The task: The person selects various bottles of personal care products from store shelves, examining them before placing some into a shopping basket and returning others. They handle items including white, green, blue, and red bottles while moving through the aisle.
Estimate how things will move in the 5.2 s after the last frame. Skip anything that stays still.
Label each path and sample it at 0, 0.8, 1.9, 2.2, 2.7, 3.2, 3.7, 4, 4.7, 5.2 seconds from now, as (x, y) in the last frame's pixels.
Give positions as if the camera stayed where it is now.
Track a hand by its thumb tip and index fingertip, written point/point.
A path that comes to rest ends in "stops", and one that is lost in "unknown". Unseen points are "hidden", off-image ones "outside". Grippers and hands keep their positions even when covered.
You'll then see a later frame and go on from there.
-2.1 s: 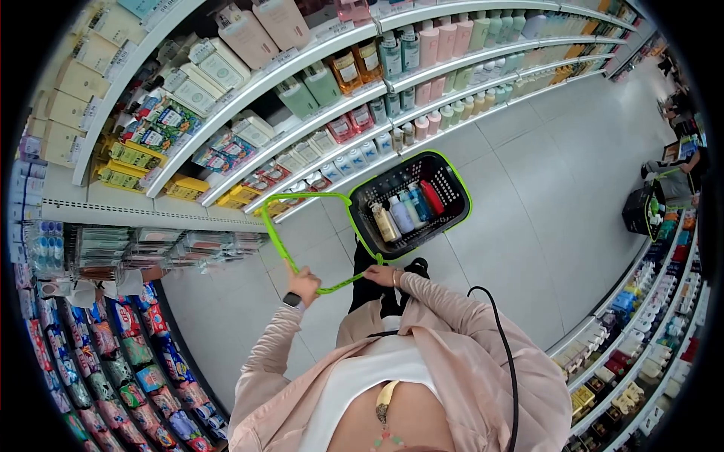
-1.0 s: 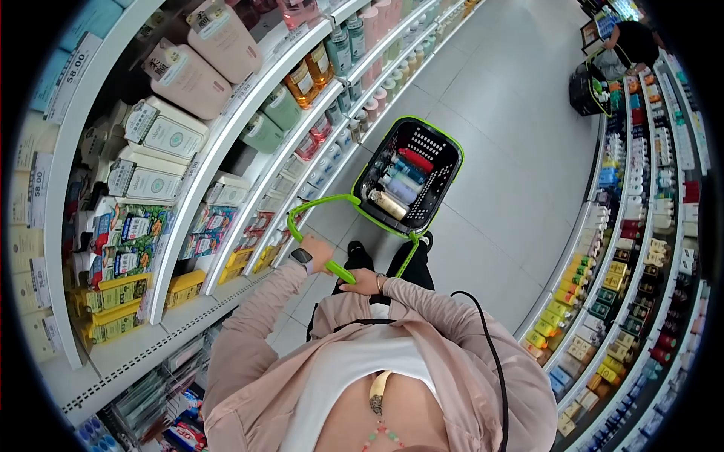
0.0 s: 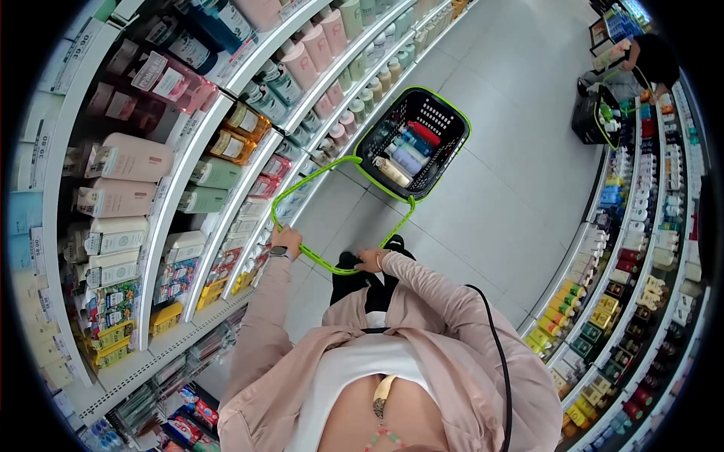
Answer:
black shopping basket with green handle: (413, 145) (409, 125) (414, 141) stops
dark blue pump bottle: (415, 141) (415, 141) (413, 161) (411, 165) (408, 160) (393, 146) (313, 122) (244, 82) (197, 41) (198, 46)
left hand: (298, 249)/(298, 244) (286, 233)/(287, 235) (407, 131)/(406, 128) (407, 138)/(406, 130) (400, 130)/(396, 136) (372, 94)/(365, 94) (311, 68)/(276, 60) (238, 40)/(191, 38) (191, 18)/(161, 14) (194, 23)/(164, 31)
right hand: (354, 268)/(358, 258) (403, 205)/(405, 205) (429, 150)/(430, 153) (427, 149)/(426, 151) (428, 141)/(431, 140) (430, 130)/(426, 120) (369, 98)/(350, 102) (295, 61)/(278, 59) (217, 18)/(209, 28) (215, 18)/(206, 33)

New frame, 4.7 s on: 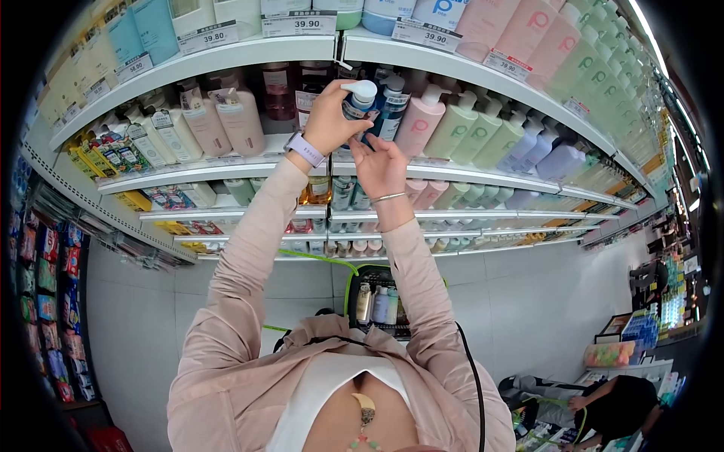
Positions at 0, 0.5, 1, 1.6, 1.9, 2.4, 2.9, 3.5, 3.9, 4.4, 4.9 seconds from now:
black shopping basket with green handle: (390, 299) (390, 299) (390, 299) (390, 299) (390, 299) (390, 299) (397, 310) (399, 308) (399, 309) (407, 302) (437, 303)
left hand: (370, 123)/(363, 90) (368, 115)/(352, 90) (371, 109)/(342, 76) (365, 110)/(352, 82) (368, 109)/(361, 83) (335, 241)/(336, 220) (255, 314)/(240, 309) (269, 309)/(267, 307) (260, 309)/(247, 310) (268, 298)/(263, 303) (326, 309)/(319, 302)
right hand: (379, 139)/(370, 135) (380, 133)/(366, 128) (380, 133)/(369, 130) (371, 188)/(356, 179) (365, 219)/(351, 210) (340, 290)/(329, 286) (341, 319)/(332, 319) (333, 314)/(324, 314) (340, 327)/(333, 328) (330, 310)/(323, 311) (329, 322)/(337, 320)

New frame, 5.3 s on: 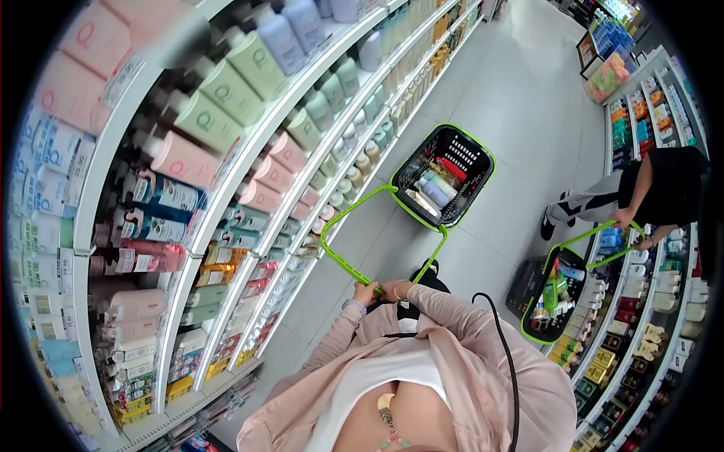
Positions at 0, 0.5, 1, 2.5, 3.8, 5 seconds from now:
black shopping basket with green handle: (442, 177) (481, 141) (470, 117) (444, 156) stops
lavender pump bottle: (434, 192) (434, 192) (434, 192) (434, 192) (451, 75) outside
left hand: (376, 281)/(367, 282) (404, 211)/(403, 213) (386, 174)/(386, 177) (431, 155)/(431, 149) (452, 57)/(443, 45) outside
right hand: (381, 300)/(382, 294) (426, 237)/(423, 229) (436, 203)/(430, 201) (451, 170)/(450, 172) (473, 96)/(466, 97) outside

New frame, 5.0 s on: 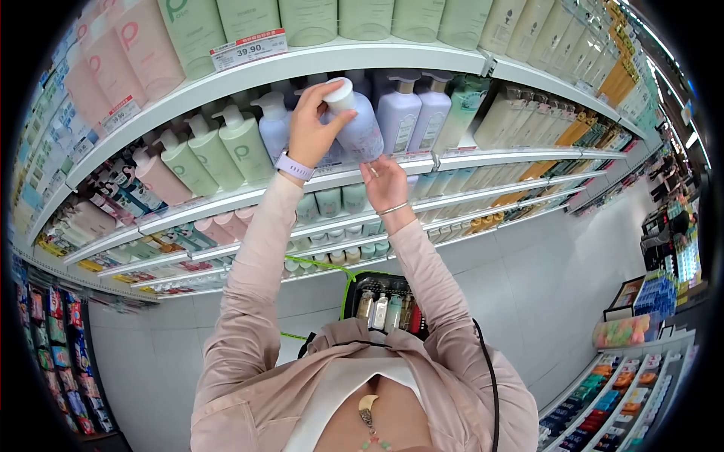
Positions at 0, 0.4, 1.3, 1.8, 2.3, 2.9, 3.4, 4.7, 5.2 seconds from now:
black shopping basket with green handle: (387, 307) (387, 307) (387, 307) (387, 307) (387, 307) (387, 307) (395, 312) (444, 325) (466, 316)
left hand: (350, 110)/(342, 85) (360, 92)/(356, 77) (366, 98)/(369, 88) (359, 130)/(367, 103) (301, 352)/(301, 350) (283, 338)/(285, 324) (281, 342)/(279, 336) (401, 375)/(401, 369) (374, 329)/(377, 313)
right hand: (382, 158)/(378, 152) (375, 159)/(372, 149) (371, 202)/(362, 195) (355, 266)/(345, 263) (397, 331)/(391, 334) (389, 359)/(387, 361) (383, 366)/(382, 366) (398, 379)/(403, 369) (379, 362)/(381, 362)

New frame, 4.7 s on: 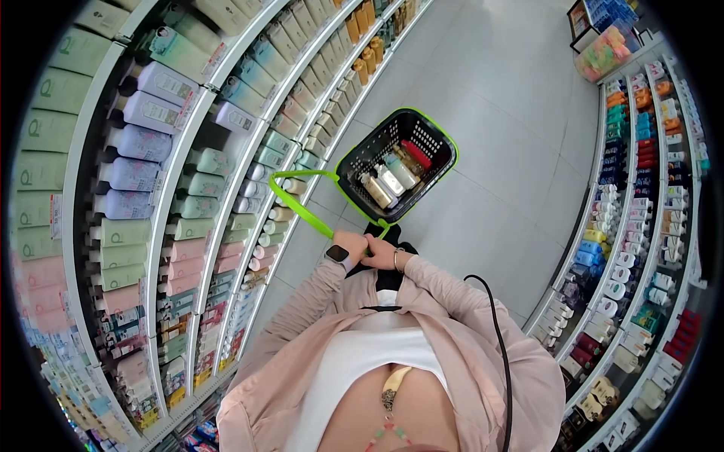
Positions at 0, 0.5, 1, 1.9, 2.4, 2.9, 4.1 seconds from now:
black shopping basket with green handle: (396, 167) (403, 135) (437, 98) (486, 39) (486, 9) outside outside
left hand: (361, 253)/(357, 248) (303, 236)/(298, 221) (377, 202)/(375, 190) (462, 90)/(451, 84) (465, 27)/(455, 24) outside outside
right hand: (357, 262)/(361, 246) (341, 257)/(350, 253) (391, 214)/(403, 214) (487, 113)/(497, 113) (489, 47)/(499, 49) (472, 5)/(480, 10) outside

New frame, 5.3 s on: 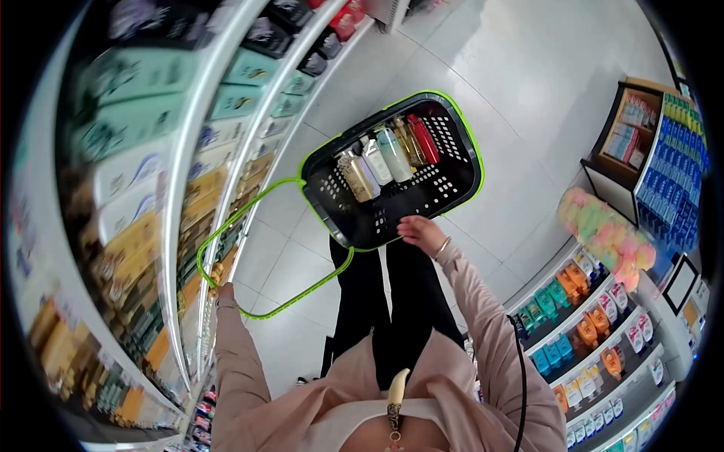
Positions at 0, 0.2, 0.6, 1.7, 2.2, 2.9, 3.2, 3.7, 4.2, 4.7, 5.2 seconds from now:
red bottle: (423, 139) (423, 139) (418, 144) (420, 157) (384, 160) (377, 210) (351, 109) hidden hidden hidden hidden
left hand: (229, 280)/(218, 279) (330, 193)/(334, 182) (412, 125)/(416, 118) (431, 141)/(416, 115) (479, 314)/(294, 269) (374, 445)/(247, 437) unknown
right hand: (411, 217)/(402, 220) (442, 174)/(436, 173) (437, 157)/(435, 158) (450, 190)/(449, 184) (499, 278)/(487, 248) (442, 361)/(430, 360) (473, 338)/(457, 337) unknown

